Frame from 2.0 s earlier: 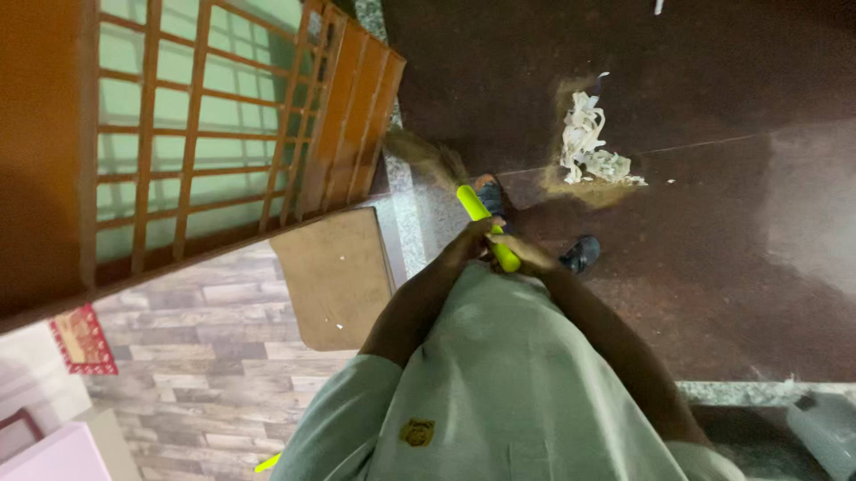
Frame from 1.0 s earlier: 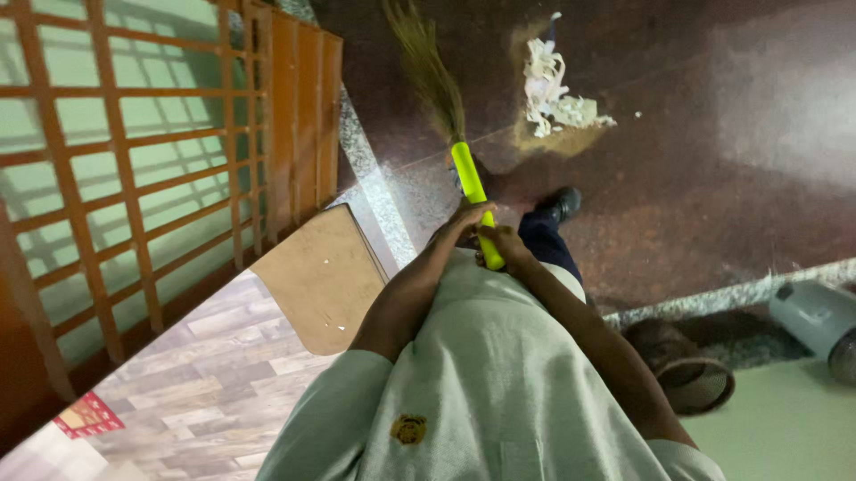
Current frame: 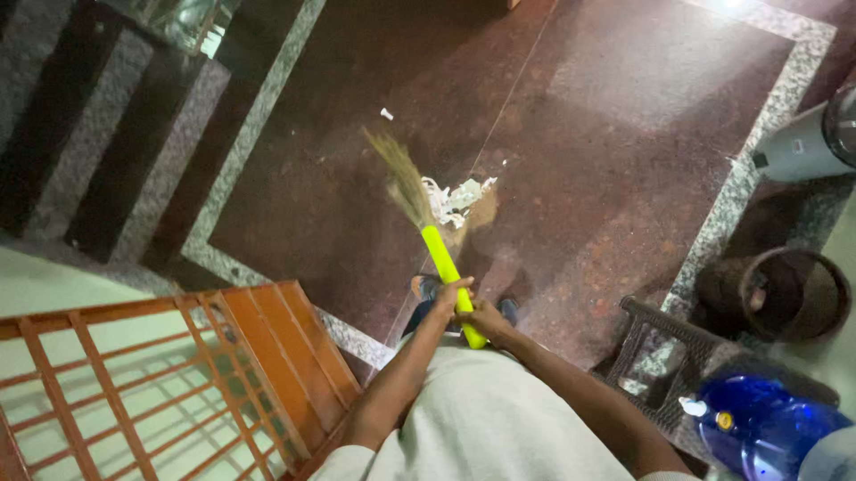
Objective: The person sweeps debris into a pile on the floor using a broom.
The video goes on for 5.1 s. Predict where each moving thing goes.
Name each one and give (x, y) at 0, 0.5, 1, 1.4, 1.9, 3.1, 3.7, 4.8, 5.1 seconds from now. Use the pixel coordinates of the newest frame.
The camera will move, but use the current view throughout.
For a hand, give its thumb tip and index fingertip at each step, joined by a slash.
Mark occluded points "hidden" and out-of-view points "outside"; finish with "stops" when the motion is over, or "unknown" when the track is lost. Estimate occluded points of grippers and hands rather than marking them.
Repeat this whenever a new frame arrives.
grass broom with neon yellow handle: (428, 227) (548, 234) (510, 271) (476, 242) (510, 225) (526, 227) (495, 250) (497, 259) (481, 242)
left hand: (477, 272)/(472, 280) (552, 309)/(545, 312) (523, 318)/(512, 325) (503, 291)/(495, 298) (522, 302)/(513, 304) (525, 291)/(528, 296) (504, 300)/(499, 306) (511, 302)/(502, 312) (505, 280)/(498, 292)
right hand: (454, 317)/(455, 312) (513, 325)/(514, 320) (487, 314)/(481, 317) (462, 297)/(460, 302) (477, 318)/(477, 315) (486, 308)/(489, 308) (466, 307)/(465, 307) (465, 310)/(464, 311) (463, 300)/(462, 298)

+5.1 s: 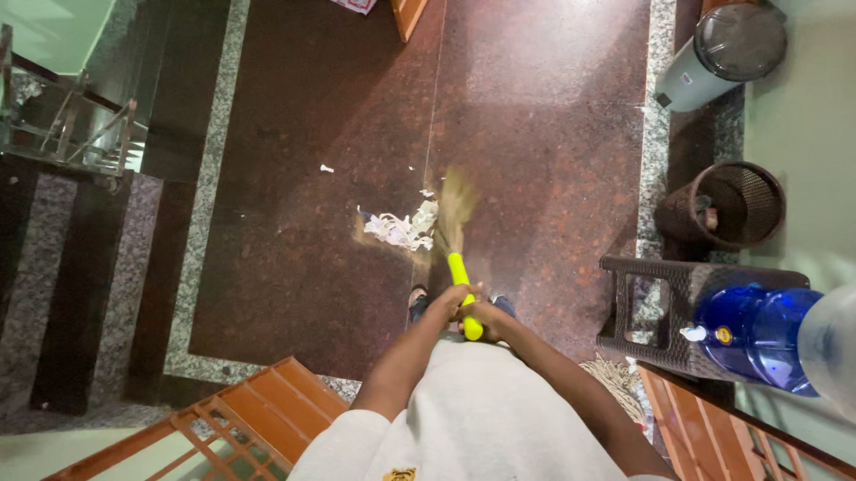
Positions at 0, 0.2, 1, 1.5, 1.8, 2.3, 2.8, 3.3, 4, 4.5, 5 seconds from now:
grass broom with neon yellow handle: (453, 253) (451, 240) (456, 271) (411, 246) (452, 241) (444, 281) (435, 263) (497, 303) (457, 289) (425, 313) (378, 271)
pile of white paper scraps and dust: (403, 228) (402, 230) (389, 226) (373, 226) (382, 220) (382, 220) (399, 234) (398, 231) (398, 231) (398, 231) (350, 223)
left hand: (487, 280)/(485, 293) (489, 268)/(488, 281) (480, 306)/(472, 316) (447, 284)/(445, 295) (468, 306)/(461, 308) (460, 334)/(452, 342) (454, 317)/(447, 323) (494, 357)/(484, 363) (473, 349)/(464, 343) (427, 366)/(425, 363) (386, 325)/(382, 328)
right hand: (456, 312)/(455, 310) (468, 307)/(467, 302) (442, 328)/(439, 330) (420, 324)/(421, 320) (436, 337)/(437, 335) (421, 357)/(420, 357) (425, 346)/(426, 339) (451, 370)/(451, 364) (443, 376)/(442, 378) (388, 373)/(387, 373) (355, 343)/(356, 342)

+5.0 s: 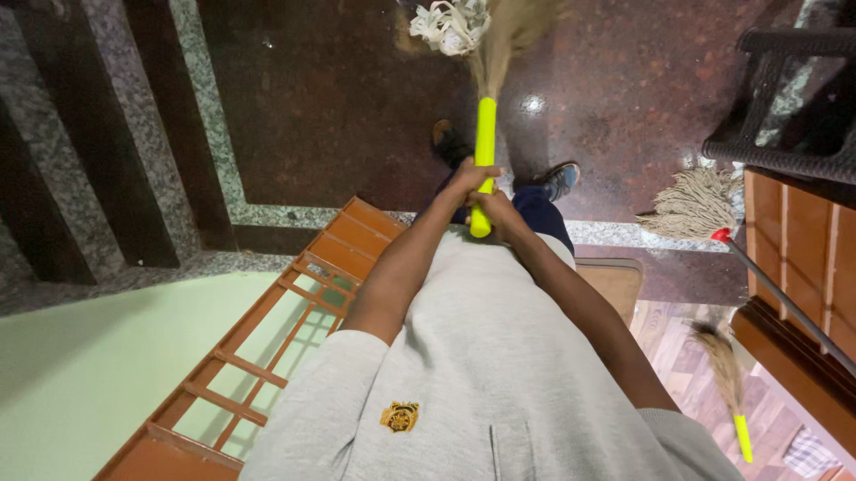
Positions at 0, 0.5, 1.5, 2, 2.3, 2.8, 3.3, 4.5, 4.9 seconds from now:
grass broom with neon yellow handle: (487, 98) (525, 70) (457, 35) (283, 24) (209, 69) (141, 28) (150, 37) outside (451, 42)
pile of white paper scraps and dust: (449, 25) (464, 23) (415, 23) (453, 17) stops
left hand: (502, 170)/(496, 173) (528, 164)/(524, 165) (479, 132)/(475, 131) (348, 111)/(347, 112) (282, 112)/(288, 118) (218, 68)/(233, 81) (198, 62)/(216, 76) (309, 92)/(310, 93) (434, 140)/(430, 142)
right hand: (470, 196)/(469, 194) (495, 194)/(494, 192) (440, 171)/(440, 165) (322, 160)/(328, 161) (276, 160)/(284, 163) (220, 122)/(227, 112) (191, 105)/(207, 108) (272, 130)/(276, 131) (383, 149)/(382, 151)

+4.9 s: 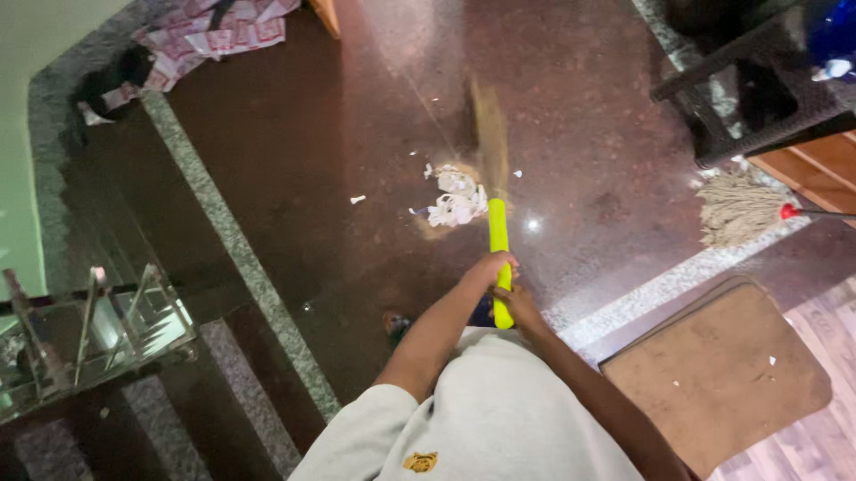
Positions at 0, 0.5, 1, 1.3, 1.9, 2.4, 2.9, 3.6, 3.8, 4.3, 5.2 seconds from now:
grass broom with neon yellow handle: (496, 199) (560, 233) (513, 221) (488, 220) (538, 264) (527, 279) (498, 264) (515, 233) (524, 255) (445, 269) (448, 284)
pile of white paper scraps and dust: (455, 198) (455, 198) (459, 197) (453, 205) (466, 201) (466, 201) (458, 201) (433, 201) (433, 201) (421, 211) (399, 212)
left hand: (522, 265)/(519, 269) (576, 289)/(566, 298) (546, 262)/(538, 276) (527, 267)/(517, 275) (531, 327)/(522, 328) (539, 331)/(526, 335) (523, 303)/(515, 310) (538, 301)/(536, 304) (538, 319)/(535, 321) (469, 318)/(464, 321) (468, 328)/(463, 329)
right hand: (493, 292)/(491, 294) (539, 293)/(537, 292) (513, 283)/(510, 287) (493, 300)/(492, 300) (484, 337)/(485, 334) (500, 342)/(498, 345) (495, 332)/(493, 335) (511, 334)/(509, 331) (504, 339)/(504, 339) (439, 338)/(437, 339) (431, 339)/(429, 342)

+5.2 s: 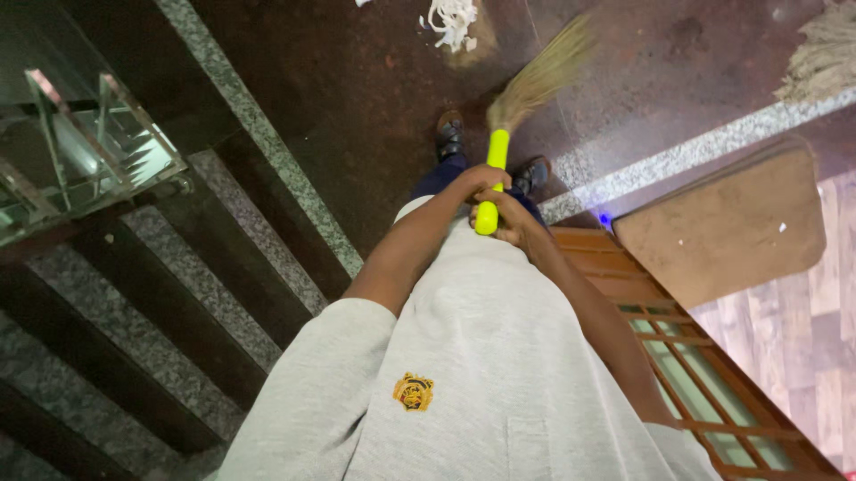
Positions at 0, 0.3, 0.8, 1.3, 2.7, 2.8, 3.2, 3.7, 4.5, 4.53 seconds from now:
grass broom with neon yellow handle: (500, 128) (493, 108) (558, 116) (501, 128) (634, 40) (660, 27) (701, 58) outside outside outside
pile of white paper scraps and dust: (452, 17) (478, 23) (496, 35) (484, 29) outside stops
left hand: (513, 184)/(506, 184) (514, 168)/(510, 171) (549, 188)/(543, 193) (523, 181)/(518, 185) (638, 123)/(628, 127) (649, 122)/(639, 123) (679, 143)/(662, 147) (646, 63)/(634, 72) (708, 8)/(683, 21) (708, 7)/(685, 22)
right hand: (478, 194)/(473, 197) (486, 196)/(483, 198) (515, 215)/(512, 214) (499, 211)/(495, 213) (623, 162)/(615, 165) (630, 160)/(622, 164) (649, 153)/(642, 153) (620, 92)/(613, 98) (676, 21)/(661, 32) (678, 18)/(662, 30)

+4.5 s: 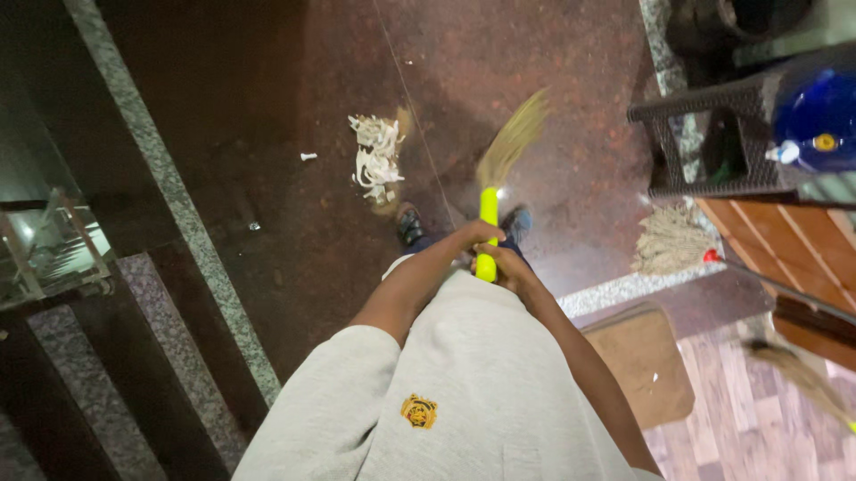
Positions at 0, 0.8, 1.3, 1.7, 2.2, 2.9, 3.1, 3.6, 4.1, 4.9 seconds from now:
grass broom with neon yellow handle: (490, 187) (524, 147) (620, 149) (519, 166) (504, 163) (512, 167) (518, 171) (580, 168) (496, 162) (516, 158)
left hand: (511, 235)/(502, 238) (565, 185)/(554, 193) (610, 205)/(599, 212) (545, 213)/(532, 221) (527, 212)/(513, 217) (535, 222)/(522, 225) (540, 226)/(528, 227) (559, 233)/(548, 233) (531, 214)/(522, 215) (544, 208)/(535, 212)
right hand: (478, 246)/(473, 249) (550, 220)/(545, 224) (562, 214)/(562, 213) (516, 235)/(516, 234) (494, 230)/(486, 233) (499, 227)/(500, 238) (501, 232)/(498, 238) (538, 224)/(523, 226) (514, 240)/(515, 240) (512, 221)/(512, 222)

